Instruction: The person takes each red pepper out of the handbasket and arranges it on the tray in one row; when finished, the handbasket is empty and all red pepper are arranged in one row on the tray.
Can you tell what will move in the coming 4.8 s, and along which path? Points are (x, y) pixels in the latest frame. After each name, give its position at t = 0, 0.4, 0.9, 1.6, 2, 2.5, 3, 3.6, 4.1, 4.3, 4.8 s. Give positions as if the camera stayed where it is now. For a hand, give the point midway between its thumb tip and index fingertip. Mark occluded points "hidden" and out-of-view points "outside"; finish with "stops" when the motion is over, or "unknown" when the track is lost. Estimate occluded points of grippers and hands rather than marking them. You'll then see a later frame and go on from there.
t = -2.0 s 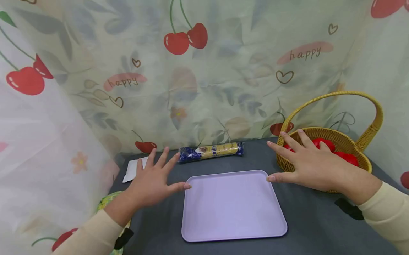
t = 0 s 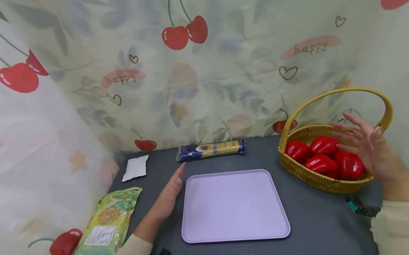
red bell pepper: (321, 166) (321, 166) (321, 166) (314, 161) (315, 155) (312, 154) (306, 151) (299, 145) (272, 152) (255, 161) (230, 172)
left hand: (183, 168) (181, 172) (182, 173) (186, 183) (188, 187) (188, 190) stops
right hand: (343, 122) (336, 132) (313, 152) (313, 157) (313, 147) (309, 151) (305, 147) (300, 141) (273, 149) (257, 157) (234, 167)

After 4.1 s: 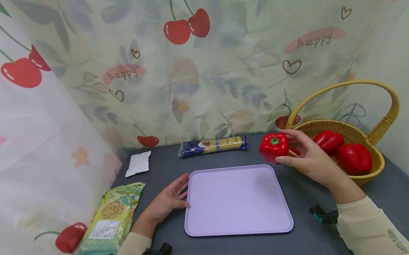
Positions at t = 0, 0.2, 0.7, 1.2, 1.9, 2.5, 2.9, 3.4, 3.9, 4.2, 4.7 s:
red bell pepper: (274, 147) (258, 156) (232, 167) (214, 167) (198, 170) stops
right hand: (276, 145) (260, 153) (236, 162) (217, 162) (201, 165) (198, 165) (198, 165) (203, 153) (227, 142) (246, 135) (281, 118)

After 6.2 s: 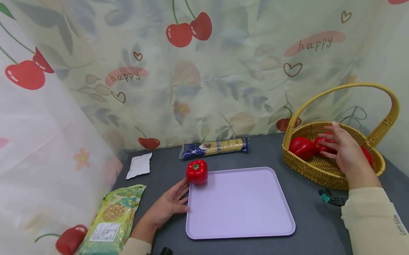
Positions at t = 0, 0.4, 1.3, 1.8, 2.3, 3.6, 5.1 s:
red bell pepper: (302, 148) (302, 148) (301, 149) (302, 147) (301, 146) (308, 133) (242, 156)
right hand: (322, 125) (311, 130) (300, 145) (300, 142) (297, 144) (308, 126) (245, 153)

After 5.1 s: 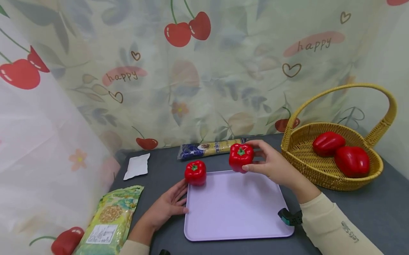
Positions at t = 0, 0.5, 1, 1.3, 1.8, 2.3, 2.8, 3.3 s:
red bell pepper: (241, 157) (227, 167) (218, 171) stops
right hand: (244, 154) (228, 162) (220, 166) (218, 165) (217, 165) (225, 156) (245, 148) (271, 146)

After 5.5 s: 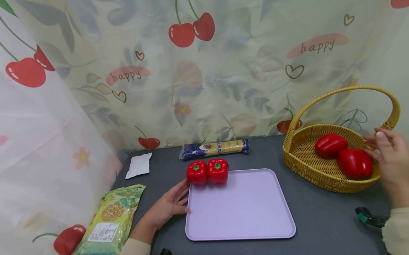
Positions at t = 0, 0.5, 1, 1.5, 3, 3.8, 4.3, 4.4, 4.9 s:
red bell pepper: (355, 164) (345, 165) (338, 164) (344, 153) (307, 142) (264, 162) (249, 171) stops
right hand: (368, 131) (339, 146) (333, 153) (340, 142) (308, 139) (268, 159) (250, 166) stops

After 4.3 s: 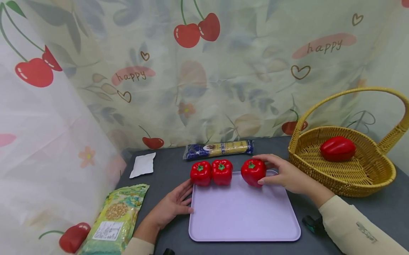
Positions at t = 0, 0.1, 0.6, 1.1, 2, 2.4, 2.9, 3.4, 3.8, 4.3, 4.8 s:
red bell pepper: (253, 172) (251, 173) (254, 173) (249, 172) (244, 173) stops
right hand: (254, 167) (253, 168) (251, 167) (247, 166) (244, 166) (243, 166) (247, 158) (266, 139) (293, 125) (328, 112) (342, 114)

